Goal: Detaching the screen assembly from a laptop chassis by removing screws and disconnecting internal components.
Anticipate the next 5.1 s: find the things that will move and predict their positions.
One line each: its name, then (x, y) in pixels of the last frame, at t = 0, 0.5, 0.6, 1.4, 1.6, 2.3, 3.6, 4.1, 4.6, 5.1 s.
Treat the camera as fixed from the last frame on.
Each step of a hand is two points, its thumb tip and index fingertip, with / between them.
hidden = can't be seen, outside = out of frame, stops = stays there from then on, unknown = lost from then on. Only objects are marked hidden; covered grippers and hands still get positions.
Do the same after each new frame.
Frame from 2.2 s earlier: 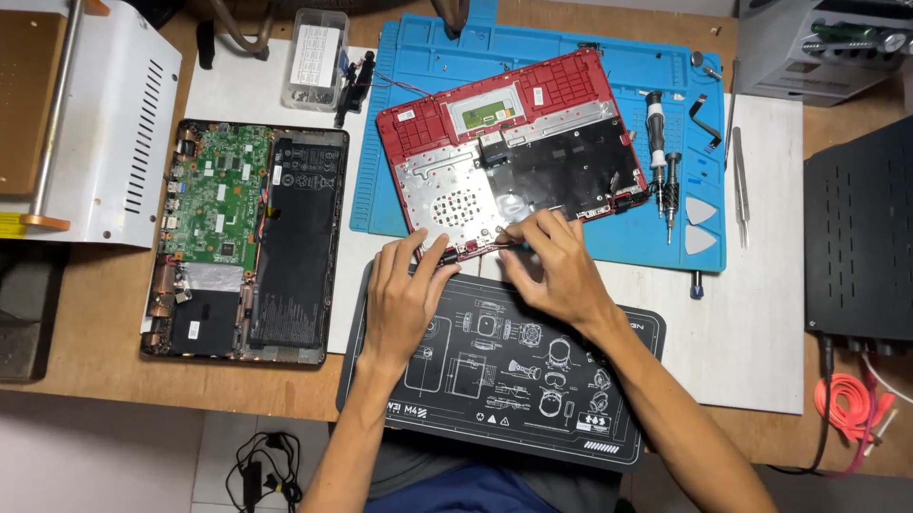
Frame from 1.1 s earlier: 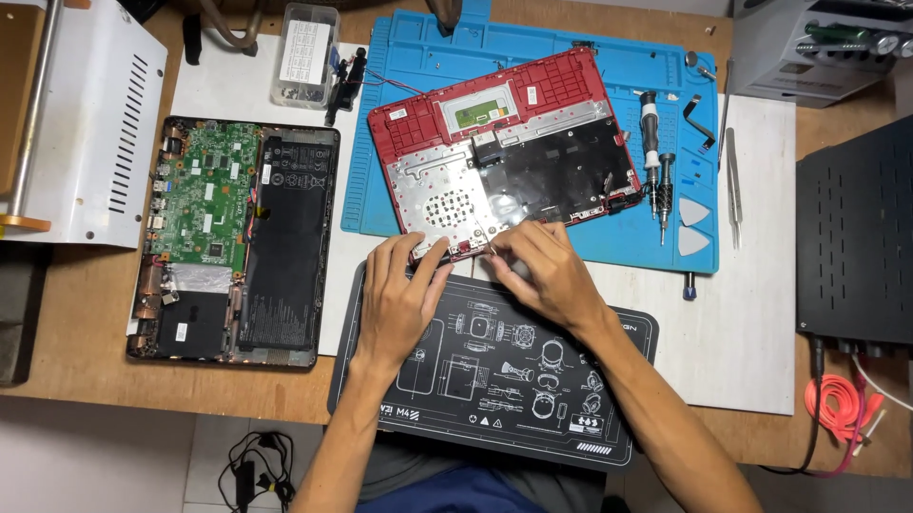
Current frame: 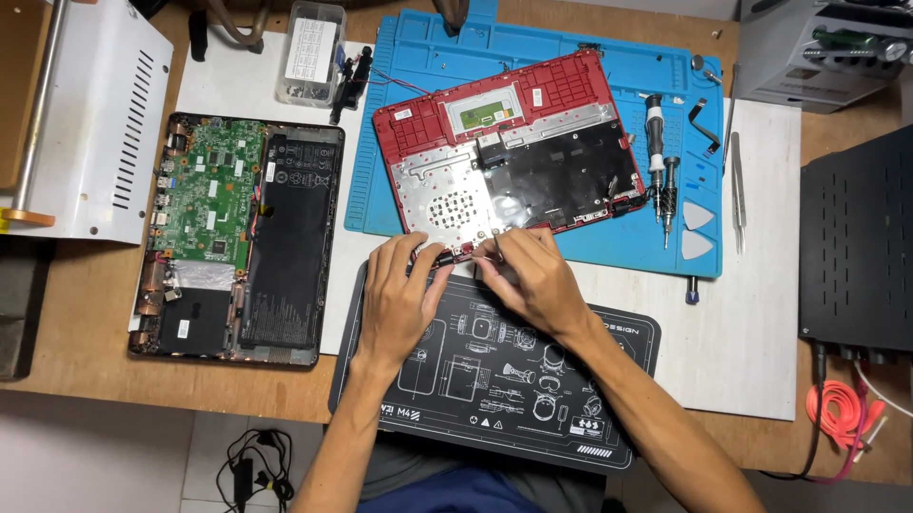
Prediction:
red laptop keyboard housing: (508, 155) (508, 157) (508, 155) (504, 156) (505, 156) (503, 153) (501, 156) (509, 167) (513, 159) (521, 169)
left hand: (448, 266)/(441, 250) (447, 265)/(437, 257) (447, 265)/(436, 259) (437, 259)/(427, 258) (438, 260)/(429, 257) (441, 261)/(426, 258) (406, 250)/(391, 215) (404, 251)/(394, 214) (404, 253)/(387, 218) (396, 250)/(386, 223)
right hand: (479, 261)/(483, 258) (480, 269)/(479, 261) (480, 269)/(479, 262) (516, 250)/(507, 244) (602, 188)/(599, 175) (629, 196)/(633, 209) (613, 195)/(617, 191) (628, 217)/(641, 206) (639, 202)/(653, 160) (656, 193)/(669, 160)

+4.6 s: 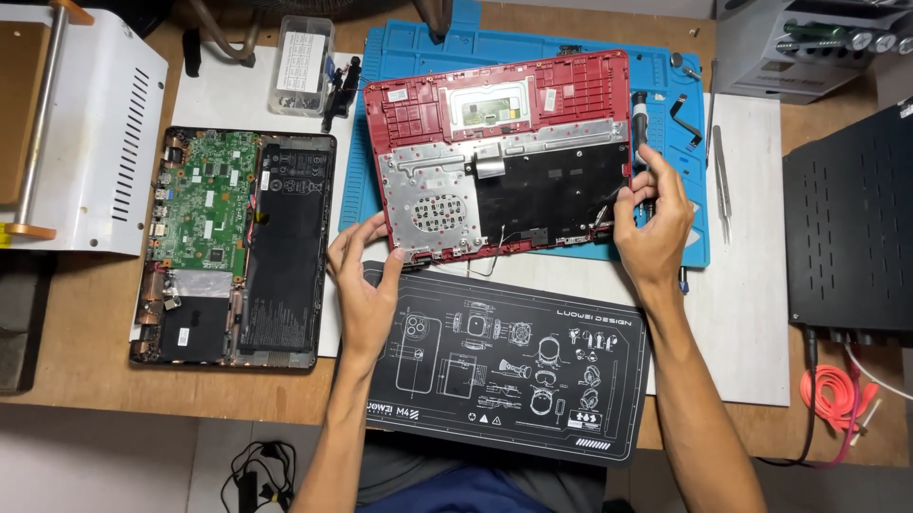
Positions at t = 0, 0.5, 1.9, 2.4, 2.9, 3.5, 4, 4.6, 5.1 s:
red laptop keyboard housing: (504, 158) (512, 167) (558, 268) (537, 363) (533, 338) stops
Acer laptop screen assembly: hidden hidden (495, 167) (495, 167) (495, 167) (484, 172) (479, 168) (444, 200) (262, 275)
left hand: (401, 253)/(382, 219) (393, 250)/(382, 224) (405, 335)/(401, 342) (450, 458)/(436, 457) (449, 411)/(415, 430) (413, 274)/(413, 265) (400, 258)/(405, 265) (378, 300)/(376, 299) (311, 407)/(310, 409)
right hand: (628, 194)/(640, 153) (643, 184)/(654, 152) (715, 274)/(726, 256) (676, 350)/(669, 338) (663, 327)/(660, 314) (608, 233)/(603, 211) (610, 216)/(608, 209) (588, 251)/(595, 229) (420, 235)/(425, 216)

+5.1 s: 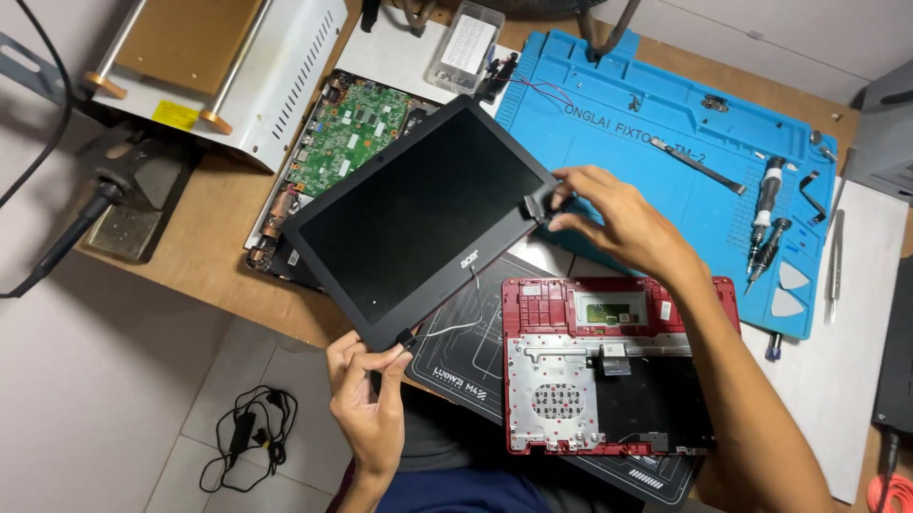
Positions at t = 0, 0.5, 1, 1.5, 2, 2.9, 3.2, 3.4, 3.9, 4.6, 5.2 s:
red laptop keyboard housing: (625, 362) (625, 362) (625, 362) (625, 362) (625, 362) (646, 341) (655, 337) (644, 303) (657, 166) (648, 190) (652, 207)
Acer laptop screen assembly: (419, 218) (390, 200) (351, 185) stops
black precision screwdriver: (766, 254) (766, 254) (766, 254) (766, 254) (766, 254) (766, 254) (772, 250) (776, 248) (786, 242) (844, 252) (809, 241)
left hand: (405, 355)/(404, 356) (413, 339)/(409, 342) (402, 309)/(394, 312) (412, 299)/(403, 294) (514, 372)/(506, 335) (501, 317)/(490, 280) (557, 277)/(572, 269) (606, 250)/(617, 227) (607, 114)/(617, 108) (609, 156)/(586, 128) (628, 176)/(626, 135)
right hand: (553, 227)/(559, 211) (523, 187)/(526, 169) (471, 137)/(469, 123) (464, 131)/(458, 112) (655, 254)/(669, 223) (774, 349)/(779, 339) (758, 257)/(757, 246) (768, 209)/(759, 203) (781, 239)/(802, 234) (814, 240)/(838, 234) (782, 230)/(801, 231)

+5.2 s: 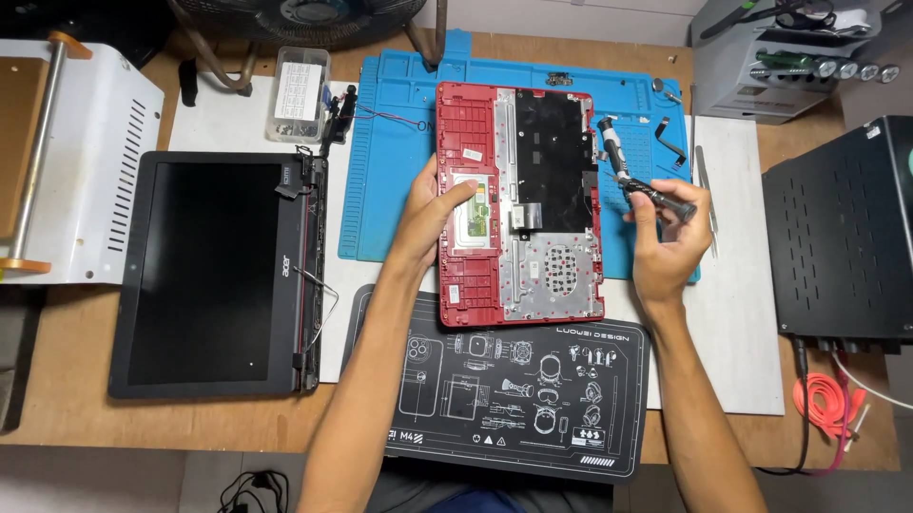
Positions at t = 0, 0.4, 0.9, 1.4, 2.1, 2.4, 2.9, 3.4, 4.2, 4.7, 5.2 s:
black precision screwdriver: (659, 198) (542, 142) (509, 147) (507, 148) (506, 152) (500, 151) (508, 151) (506, 158) (504, 146) stops
left hand: (482, 183)/(470, 142) (478, 183)/(470, 151) (473, 182)/(465, 153) (473, 182)/(465, 152) (474, 182)/(465, 150) (473, 183)/(465, 150) (473, 183)/(465, 150) (474, 185)/(464, 151) (475, 188)/(464, 152) (473, 184)/(464, 151) (471, 183)/(438, 115)
right hand: (638, 192)/(654, 187) (527, 160)/(531, 135) (503, 168)/(503, 140) (503, 168)/(505, 143) (503, 167)/(507, 146) (486, 156)/(497, 143) (492, 160)/(502, 137) (495, 161)/(496, 143) (500, 159)/(498, 136) stops

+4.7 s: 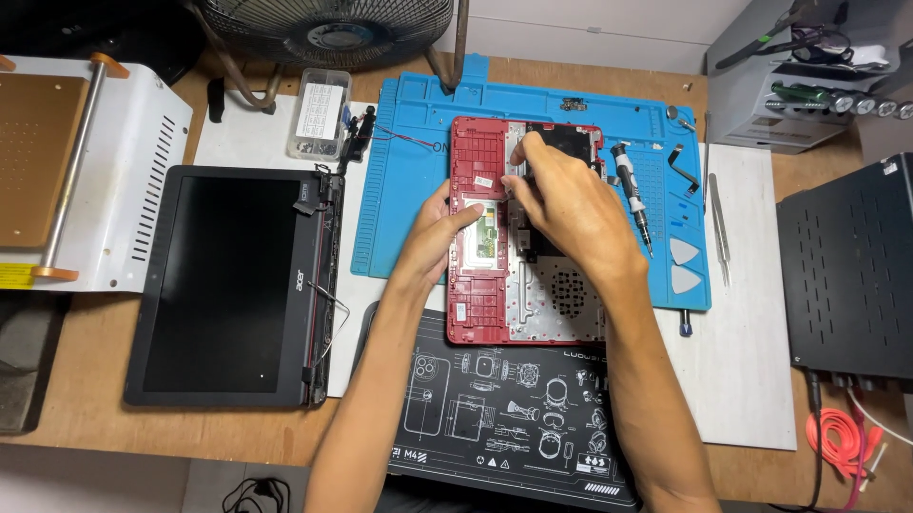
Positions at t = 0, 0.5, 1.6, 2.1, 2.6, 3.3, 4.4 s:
black precision screwdriver: (521, 174) (524, 174) (521, 172) (507, 175) (498, 178) (503, 173) (644, 138)
gray and white screwdriver: (633, 195) (633, 195) (633, 195) (633, 195) (633, 195) (633, 195) (648, 215)
left hand: (488, 207)/(480, 174) (485, 206)/(456, 139) (489, 202)/(491, 189) (488, 199)/(491, 195) (488, 197)/(492, 199) (484, 193)/(495, 191) (480, 195)/(490, 180)
right hand: (512, 188)/(515, 162) (516, 192)/(515, 158) (518, 184)/(505, 132) (511, 200)/(503, 164) (493, 210)/(502, 198) (501, 198)/(507, 192) (617, 153)/(619, 159)

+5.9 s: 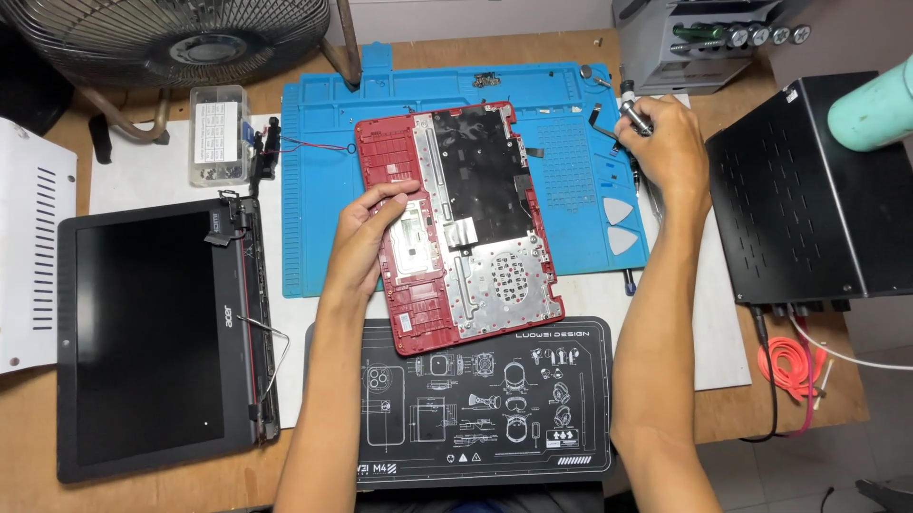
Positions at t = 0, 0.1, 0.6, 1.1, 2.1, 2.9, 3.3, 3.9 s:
black precision screwdriver: (638, 121) (634, 119) (574, 116) (585, 113) (460, 206) (439, 233) (421, 249) (413, 250)
gray and white screwdriver: (632, 103) (624, 97) (623, 144) stops
left hand: (408, 199)/(415, 181) (408, 198)/(416, 182) (406, 198)/(417, 187) (407, 199)/(417, 187) (408, 208)/(385, 154) stops
right hand: (624, 131)/(624, 131) (621, 124)/(623, 124) (557, 120)/(570, 121) (566, 116)/(568, 116) (448, 215)/(464, 207) (444, 255)/(446, 251) (439, 250)/(433, 245) (424, 269)/(417, 242)

